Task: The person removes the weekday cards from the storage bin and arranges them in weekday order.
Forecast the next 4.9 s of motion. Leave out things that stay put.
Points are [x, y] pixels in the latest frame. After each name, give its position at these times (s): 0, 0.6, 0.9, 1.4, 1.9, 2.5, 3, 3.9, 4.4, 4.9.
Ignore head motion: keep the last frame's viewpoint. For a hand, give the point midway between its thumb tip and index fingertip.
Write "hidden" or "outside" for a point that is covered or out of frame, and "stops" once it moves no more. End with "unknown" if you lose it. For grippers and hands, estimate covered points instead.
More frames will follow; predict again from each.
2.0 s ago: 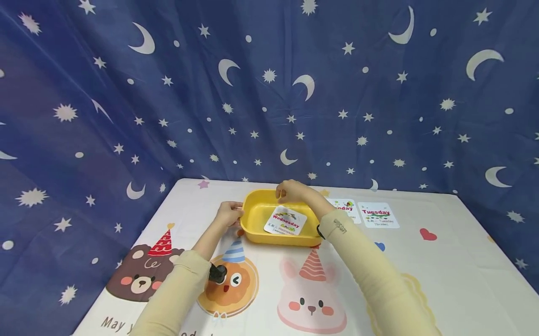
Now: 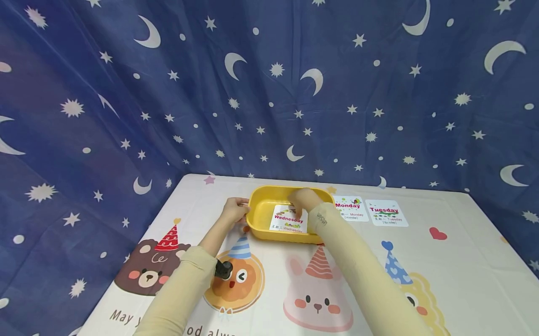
Wednesday card: [288, 219] [289, 214] [289, 214] [291, 212] [291, 211] [296, 199] [310, 203] [340, 218] [358, 227] [388, 230]
right hand: [295, 214] [294, 204] [293, 204] [295, 200] [295, 201] [307, 193] [320, 195] [350, 206] [368, 216] [400, 217]

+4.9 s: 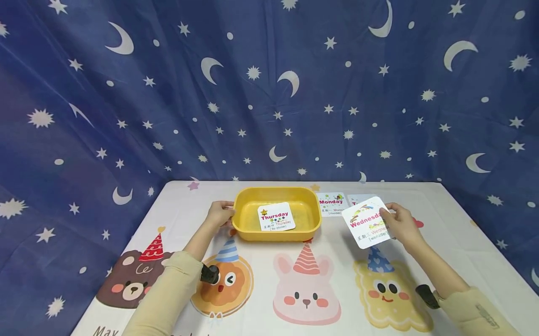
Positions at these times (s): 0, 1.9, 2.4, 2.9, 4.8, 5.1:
Wednesday card: [368, 222] hidden hidden [404, 204] hidden [402, 208]

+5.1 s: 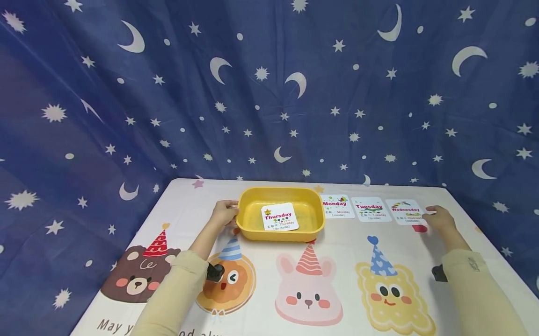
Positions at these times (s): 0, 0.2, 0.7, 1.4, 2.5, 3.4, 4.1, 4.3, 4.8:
right hand: [427, 213] [420, 208] [386, 195] [340, 186] [291, 190] [278, 203] [278, 214] [276, 211] [281, 211]

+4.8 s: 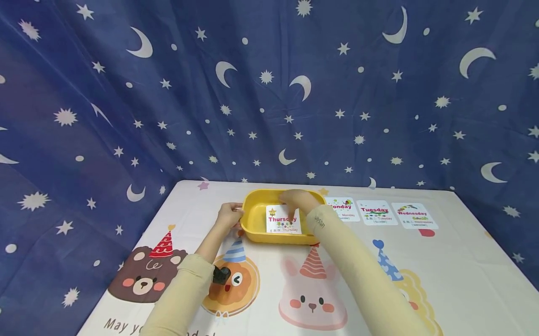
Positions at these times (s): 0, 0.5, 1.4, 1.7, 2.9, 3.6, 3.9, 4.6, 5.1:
Thursday card: [283, 219] [283, 216] [282, 213] [283, 206] [308, 211] [337, 227] [348, 236] [358, 242] [354, 239]
right hand: [285, 213] [283, 208] [286, 202] [288, 198] [318, 202] [346, 218] [354, 226] [361, 229] [356, 228]

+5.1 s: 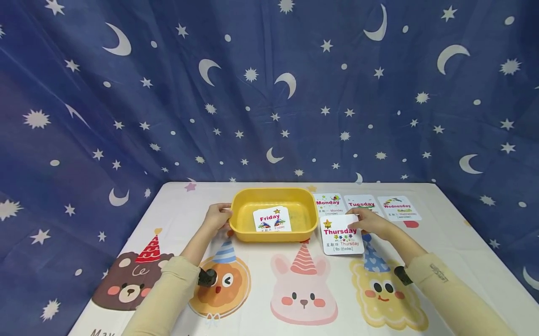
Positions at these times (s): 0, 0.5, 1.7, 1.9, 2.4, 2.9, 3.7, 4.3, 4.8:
right hand: [344, 223] [343, 225] [342, 226] [342, 226] [343, 226] [343, 225] [343, 217] [319, 198] [295, 191]

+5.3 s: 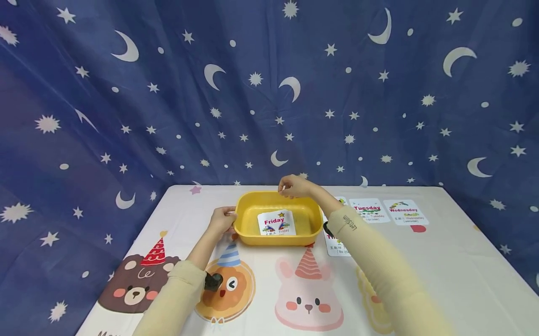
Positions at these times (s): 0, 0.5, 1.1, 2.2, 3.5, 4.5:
right hand: [280, 194] [270, 198] [272, 210] [280, 214] stops

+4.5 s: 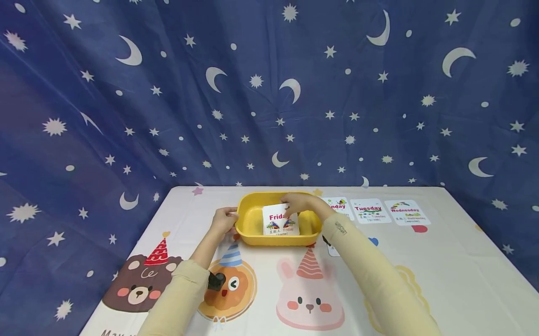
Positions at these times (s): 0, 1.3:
Friday card: [280, 219] [285, 208]
right hand: [281, 213] [291, 199]

